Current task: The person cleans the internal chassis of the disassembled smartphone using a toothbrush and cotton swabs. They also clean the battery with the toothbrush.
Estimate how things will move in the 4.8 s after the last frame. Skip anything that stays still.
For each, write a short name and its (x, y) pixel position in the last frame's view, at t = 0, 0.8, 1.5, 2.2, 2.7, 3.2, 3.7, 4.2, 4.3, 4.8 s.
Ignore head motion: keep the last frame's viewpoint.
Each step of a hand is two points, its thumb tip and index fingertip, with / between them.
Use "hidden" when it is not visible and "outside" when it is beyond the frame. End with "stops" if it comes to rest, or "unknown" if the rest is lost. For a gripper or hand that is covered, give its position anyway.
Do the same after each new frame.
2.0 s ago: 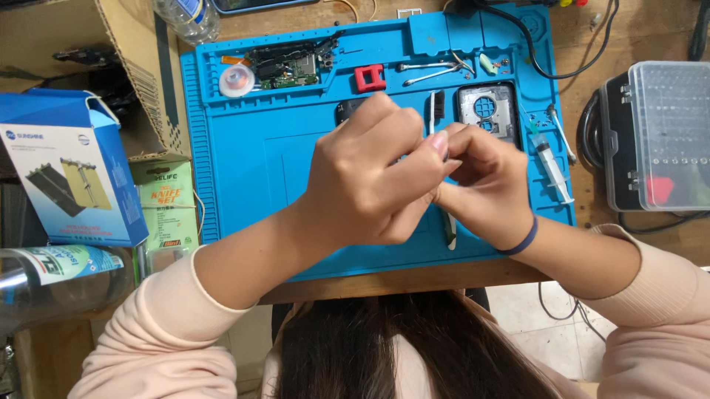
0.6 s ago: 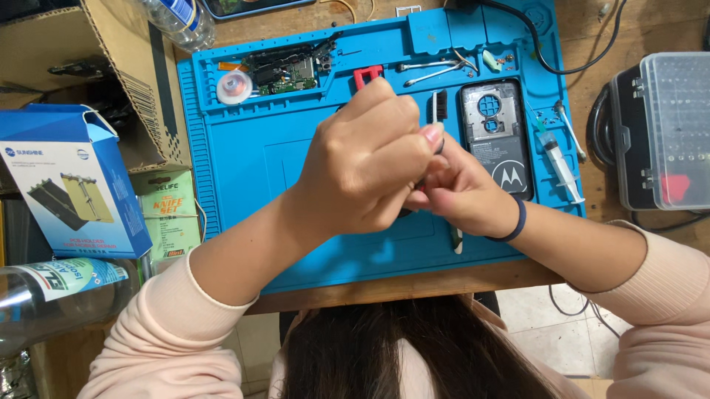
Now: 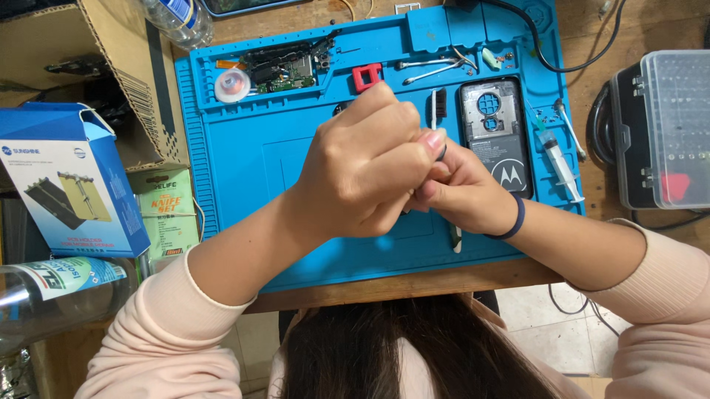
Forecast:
red and black precision screwdriver: (429, 168) hidden hidden (444, 180) (445, 179) (425, 173) (430, 173) (409, 174) (402, 166) (422, 160)
left hand: (428, 155)/(422, 159) (437, 174)/(420, 195) (449, 201)/(442, 207) (434, 174)/(438, 179) (438, 177)/(443, 175) (425, 155)/(429, 150) (424, 161)/(433, 159) (424, 145)/(407, 154) (411, 127)/(401, 129) (437, 159)/(450, 128)
right hand: (425, 190)/(405, 166) (437, 197)/(432, 167) (446, 205)/(421, 203) (426, 177)/(437, 192) (423, 179)/(420, 159) (436, 172)/(411, 179) (429, 184)/(419, 175) (508, 126)/(438, 119) (587, 38)/(510, 47) (599, 11)/(546, 23)

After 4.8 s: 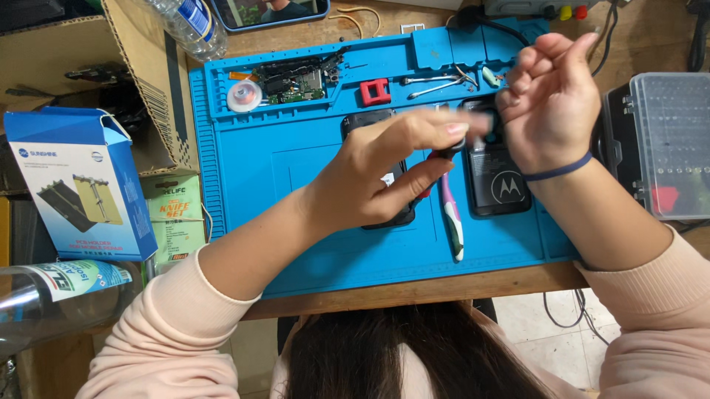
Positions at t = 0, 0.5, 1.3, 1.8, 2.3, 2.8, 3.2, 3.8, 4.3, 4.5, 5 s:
red and black precision screwdriver: (435, 167) (427, 170) (443, 174) (447, 185) (432, 186) (418, 186) (422, 189) hidden hidden hidden hidden
left hand: (448, 167)/(463, 138) (461, 214)/(439, 153) (461, 224)/(464, 156) (455, 219)/(471, 165) (461, 192)/(441, 183) (438, 157)/(415, 164) (454, 171)/(425, 166) (464, 193)/(445, 186) (457, 186)/(446, 179) (452, 173)/(432, 179) (461, 211)/(442, 201)
right hand: (592, 37)/(543, 46) (571, 44)/(507, 62) (558, 58)/(496, 73) (443, 191)/(445, 160) (446, 167)/(413, 140) (442, 163)/(415, 132) (432, 191)/(438, 163) (436, 215)/(428, 184) (452, 177)/(429, 175) (449, 174)/(424, 150) (447, 177)/(445, 182)

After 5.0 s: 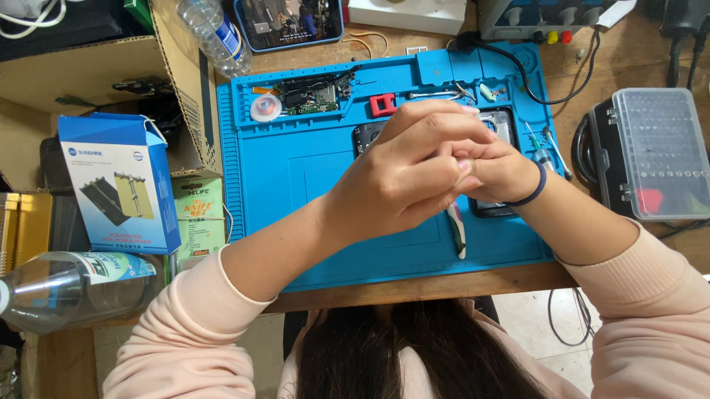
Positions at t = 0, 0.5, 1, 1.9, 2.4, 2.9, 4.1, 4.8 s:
red and black precision screwdriver: hidden hidden hidden (446, 157) (438, 159) (441, 156) (480, 76) (458, 91)
left hand: (464, 186)/(447, 185) (457, 183)/(443, 178) (459, 164)/(436, 167) (411, 124)/(412, 72) (418, 152)/(415, 158) (421, 157)/(422, 161) (373, 111)/(379, 94) (359, 102)/(378, 100)
right hand: (451, 175)/(449, 179) (448, 185)/(436, 178) (440, 191)/(434, 172) (436, 184)/(424, 176) (420, 179)/(408, 169) (426, 170)/(413, 162) (470, 84)/(464, 68) (447, 103)/(445, 82)

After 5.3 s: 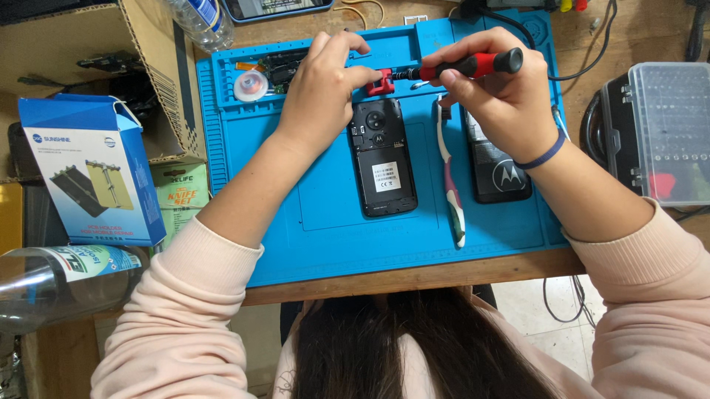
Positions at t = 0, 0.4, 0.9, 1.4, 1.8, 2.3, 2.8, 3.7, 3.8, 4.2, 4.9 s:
red and black precision screwdriver: (459, 68) (505, 37) (494, 71) (446, 98) (445, 93) (441, 95) (437, 100) stops
left hand: (358, 84)/(377, 72) (361, 71)/(370, 49) (399, 126)/(383, 107) (390, 119)/(391, 96) (392, 118)/(384, 97) (401, 134)/(383, 98) (401, 156)/(389, 99) (394, 154)/(376, 102) (396, 155)/(379, 101) (402, 153)/(395, 104) (406, 151)/(395, 109)
right hand: (444, 81)/(444, 56) (478, 54)/(501, 22) (455, 88)/(488, 57) (416, 115)/(430, 96) (423, 115)/(431, 90) (420, 118)/(427, 92) (416, 123)/(420, 99) (416, 125)/(423, 104) stops

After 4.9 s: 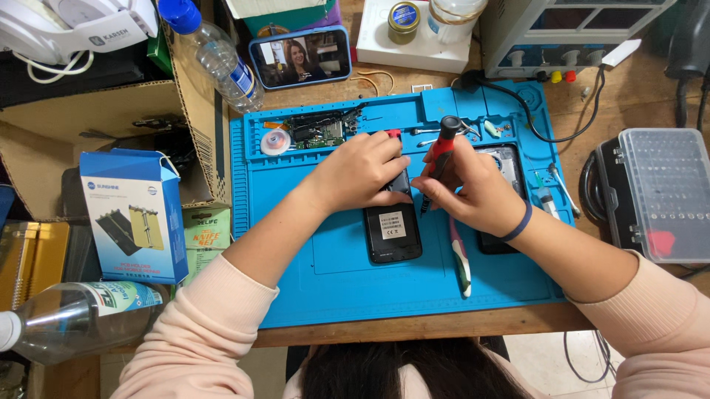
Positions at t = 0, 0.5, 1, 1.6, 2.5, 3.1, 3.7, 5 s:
red and black precision screwdriver: (438, 162) (437, 161) (439, 159) (437, 158) (435, 164) (434, 171) (435, 172) (428, 177)
left hand: (412, 201)/(402, 163) (405, 200)/(402, 172) (405, 200)/(406, 176) (405, 197)/(408, 182) (401, 197)/(399, 181) (401, 197)/(399, 180) (401, 196)/(400, 178) (404, 198)/(404, 175)
right hand: (422, 184)/(425, 162) (422, 185)/(422, 162) (422, 184)/(421, 164) (421, 185)/(420, 163) (420, 191)/(415, 165) (419, 197)/(413, 176) (420, 201)/(413, 179) (414, 205)/(409, 192)

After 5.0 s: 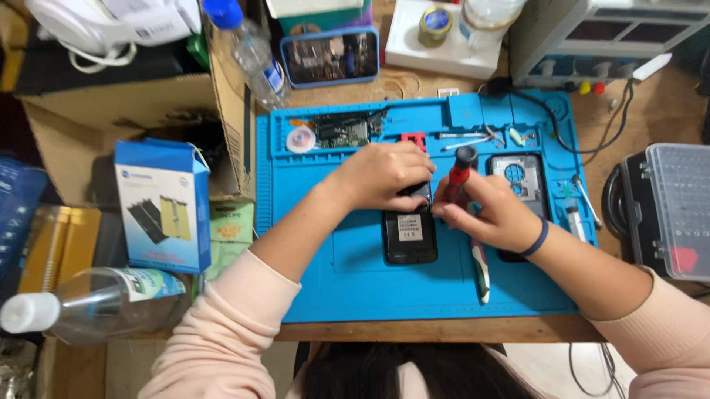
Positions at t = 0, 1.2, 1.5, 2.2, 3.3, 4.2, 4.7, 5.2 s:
red and black precision screwdriver: (455, 183) (492, 242) (485, 243) (487, 242) (470, 229) hidden hidden hidden
left hand: (428, 202)/(429, 179) (428, 199)/(424, 180) (428, 198)/(425, 178) (428, 198)/(426, 178) (493, 241)/(492, 221) (493, 251)/(497, 236) (496, 241)/(507, 233) (484, 251)/(506, 251)
right hand: (439, 209)/(435, 196) (453, 252)/(460, 239) (448, 250)/(455, 237) (447, 250)/(453, 235) (448, 242)/(456, 219) (451, 244)/(474, 191) (481, 252)/(490, 215) (475, 263)/(474, 222)

